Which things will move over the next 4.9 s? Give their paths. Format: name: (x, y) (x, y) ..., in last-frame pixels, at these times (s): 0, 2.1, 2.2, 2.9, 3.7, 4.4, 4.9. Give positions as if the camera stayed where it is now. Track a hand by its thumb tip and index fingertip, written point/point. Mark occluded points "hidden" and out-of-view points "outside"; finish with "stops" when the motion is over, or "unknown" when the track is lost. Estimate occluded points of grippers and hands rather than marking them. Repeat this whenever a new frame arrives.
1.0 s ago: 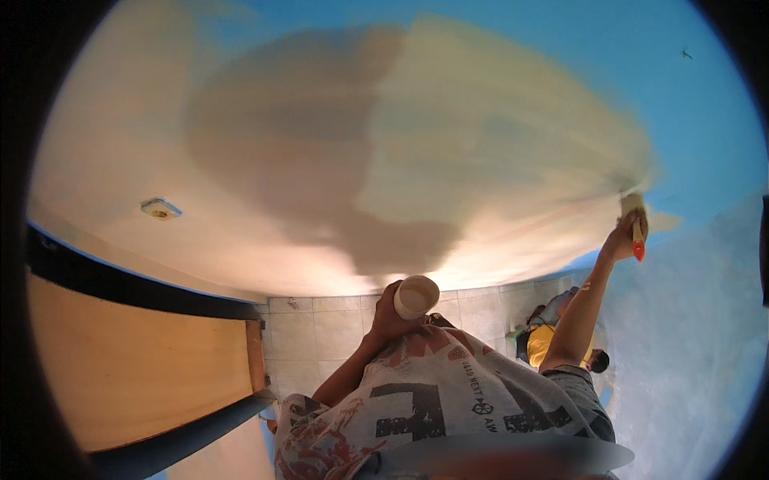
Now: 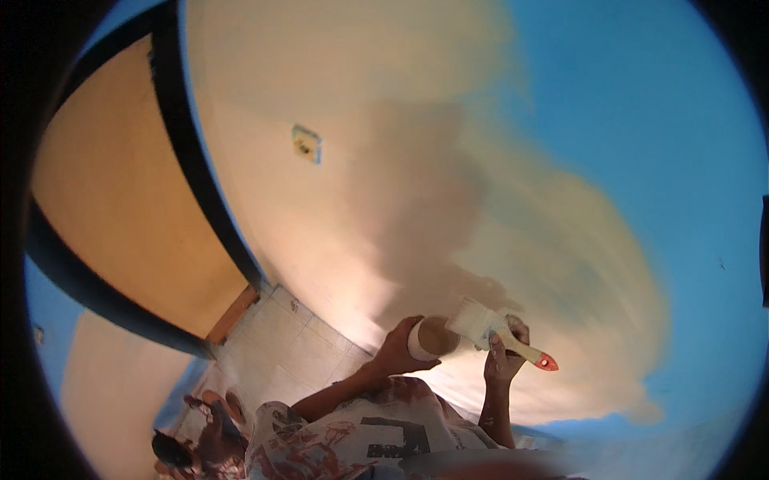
paintbrush with red-tipped handle: (502, 337) (473, 321) (472, 322) (520, 300) (583, 155) (545, 171) (673, 348)
white paint cup: (433, 338) (452, 329) (452, 330) (425, 314) (422, 323) (450, 350) (457, 351)
left hand: (437, 361)/(424, 316) (458, 350)/(447, 298) (458, 350)/(447, 298) (437, 338)/(411, 292) (433, 348)/(409, 305) (451, 376)/(441, 330) (453, 374)/(450, 330)
right hand: (492, 337)/(509, 321) (469, 325)/(457, 305) (469, 326)/(456, 305) (503, 292)/(519, 294) (578, 145)/(587, 155) (517, 126)/(534, 134) (678, 332)/(678, 333)

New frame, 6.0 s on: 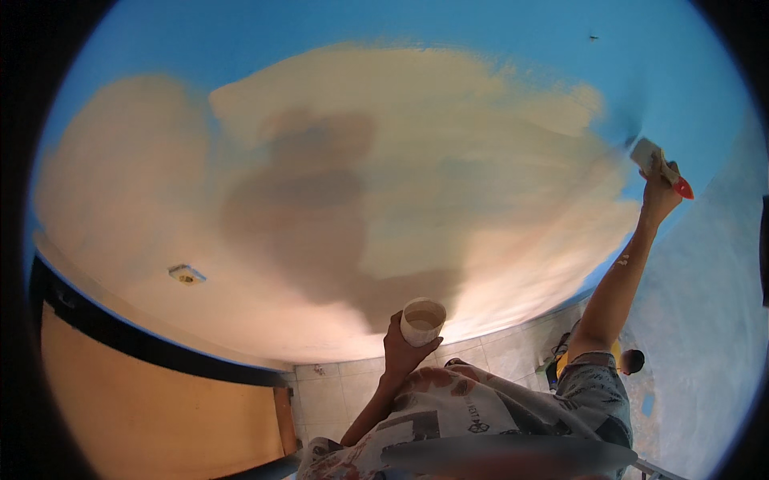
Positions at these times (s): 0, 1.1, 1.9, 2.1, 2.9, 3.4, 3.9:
paintbrush with red-tipped handle: (660, 167) (668, 182) (421, 81) (622, 126) (214, 145) (602, 159) (432, 178)
white paint cup: (422, 322) (423, 315) (400, 332) (415, 322) (402, 320) (405, 321) (412, 318)
left hand: (439, 338)/(407, 310) (440, 331)/(403, 305) (421, 344)/(382, 325) (433, 337)/(398, 313) (423, 334)/(385, 312) (425, 334)/(392, 311) (432, 334)/(401, 308)
right hand: (655, 153)/(654, 153) (665, 163)/(661, 168) (377, 68)/(397, 75) (616, 111)/(613, 112) (198, 156)/(209, 142) (596, 147)/(595, 145) (401, 157)/(401, 133)

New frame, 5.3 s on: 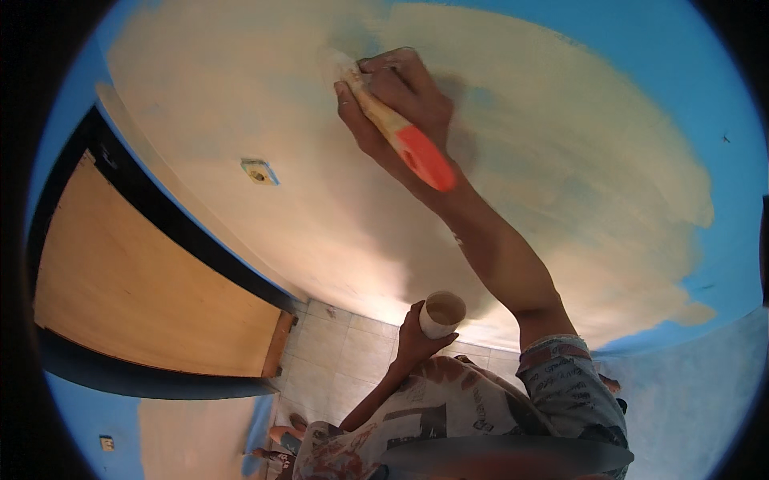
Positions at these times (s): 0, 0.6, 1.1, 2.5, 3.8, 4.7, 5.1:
paintbrush with red-tipped handle: (384, 118) (682, 260) (373, 153) (435, 131) (578, 99) (365, 100) (568, 71)
white paint cup: (442, 313) (459, 315) (449, 321) (442, 319) (453, 316) (451, 315) (428, 310)
left hand: (455, 335)/(430, 301) (466, 337)/(447, 299) (460, 342)/(439, 308) (454, 340)/(430, 307) (463, 337)/(442, 303) (461, 337)/(441, 302) (441, 330)/(420, 300)
right hand: (343, 92)/(359, 91) (686, 242)/(686, 247) (359, 130)/(367, 117) (409, 112)/(416, 107) (535, 73)/(551, 73) (376, 83)/(377, 65) (532, 44)/(546, 48)

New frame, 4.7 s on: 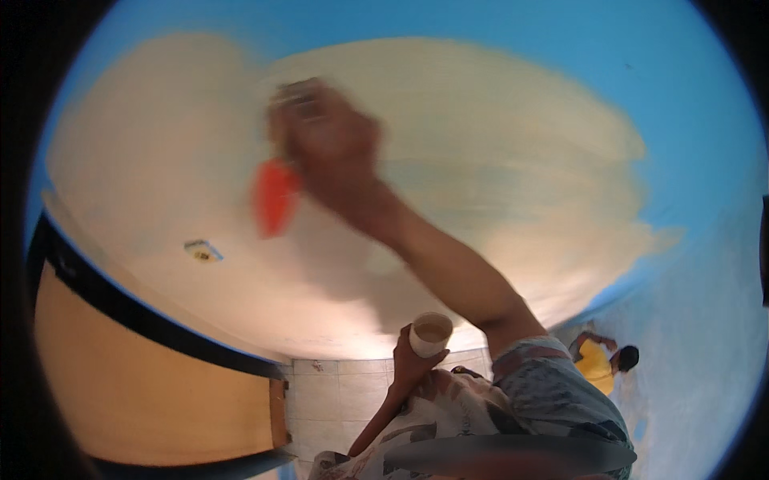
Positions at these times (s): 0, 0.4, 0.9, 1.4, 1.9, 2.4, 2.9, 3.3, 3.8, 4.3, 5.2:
paintbrush with red-tipped handle: (280, 156) (469, 66) (643, 256) (525, 345) (582, 297) (631, 374) (640, 352) (572, 291) (541, 301) (499, 310) (489, 319)
white paint cup: (430, 334) (406, 336) (433, 335) (430, 337) (432, 336) (456, 332) (462, 324) (471, 317) (484, 318) (471, 323) (478, 324)
left hand: (447, 351)/(416, 324) (425, 351)/(396, 329) (444, 352)/(418, 321) (443, 354)/(420, 322) (444, 355)/(424, 324) (465, 354)/(449, 318) (473, 346)/(456, 313) (479, 339)/(460, 300) (492, 343)/(475, 297) (485, 342)/(465, 297) (491, 343)/(474, 298)
right hand: (286, 136)/(283, 117) (427, 51)/(442, 50) (648, 248)/(644, 252) (524, 338)/(523, 338) (581, 295)/(586, 290) (621, 324)/(634, 298) (615, 314)/(631, 286) (552, 302)/(565, 281) (521, 319)/(529, 292) (487, 322)/(490, 302) (487, 326)/(489, 311)

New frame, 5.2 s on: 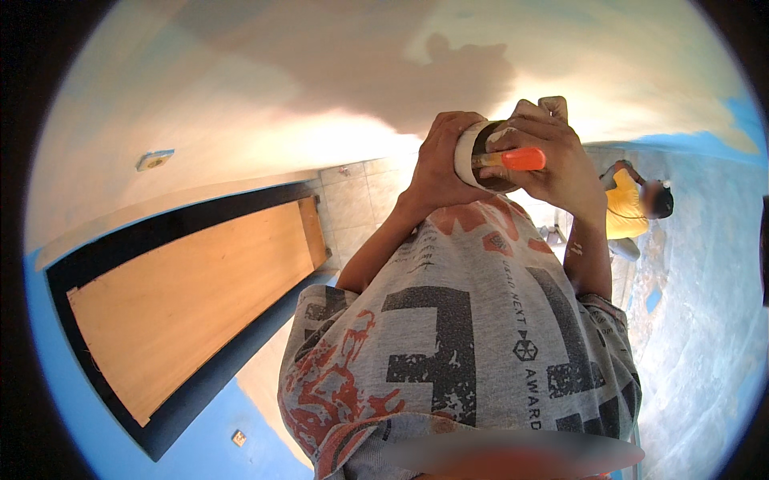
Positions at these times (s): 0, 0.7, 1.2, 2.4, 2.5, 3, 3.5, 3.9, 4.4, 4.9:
paintbrush with red-tipped handle: (499, 160) (581, 120) (566, 157) (572, 189) (576, 182) (565, 132) (594, 138) (542, 193) (572, 211) (606, 69)
white paint cup: (487, 156) (493, 134) (491, 120) (486, 127) (483, 127) (475, 133) (483, 133) (485, 131) (492, 138) (475, 128)
left hand: (507, 183)/(481, 119) (516, 169)/(476, 101) (514, 151)/(467, 91) (506, 160)/(457, 97) (506, 159)/(454, 97) (504, 166)/(458, 101) (505, 166)/(460, 102) (505, 167)/(460, 105) (507, 171)/(466, 110) (497, 158)/(447, 105)
right hand: (495, 172)/(499, 148) (585, 112)/(591, 107) (548, 166)/(566, 154) (566, 212)/(571, 191) (562, 189)/(578, 169) (565, 120)/(572, 113) (600, 130)/(603, 122) (537, 215)/(533, 192) (558, 230)/(561, 200) (609, 75)/(614, 43)

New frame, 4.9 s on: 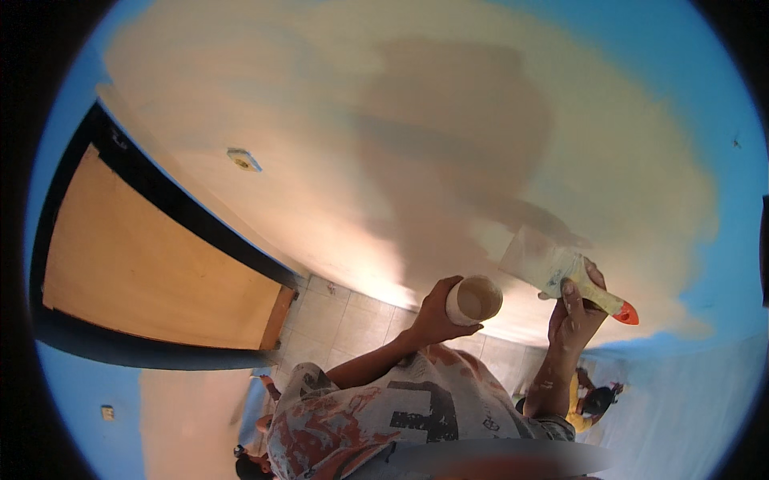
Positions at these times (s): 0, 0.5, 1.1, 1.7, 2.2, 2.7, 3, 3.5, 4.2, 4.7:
paintbrush with red-tipped handle: (571, 278) (495, 16) (588, 16) (608, 88) outside (716, 188) (259, 41) outside (336, 14) (735, 214)
white paint cup: (473, 300) (454, 306) (454, 305) (471, 315) (456, 312) (466, 312) (457, 311) (452, 316) (466, 314) (475, 315)
left hand: (478, 325)/(462, 277) (463, 331)/(439, 285) (461, 329)/(438, 285) (470, 341)/(463, 293) (461, 335)/(447, 292) (465, 338)/(459, 290) (464, 336)/(450, 290) (458, 342)/(447, 297) (470, 340)/(456, 295) (473, 340)/(465, 294)
right hand: (571, 282)/(583, 262) (450, 7)/outside outside/(582, 6) (574, 43)/(576, 4) outside (702, 145)/(707, 162) (261, 30)/(270, 9) outside (250, 36)/(276, 23) (726, 187)/(723, 194)

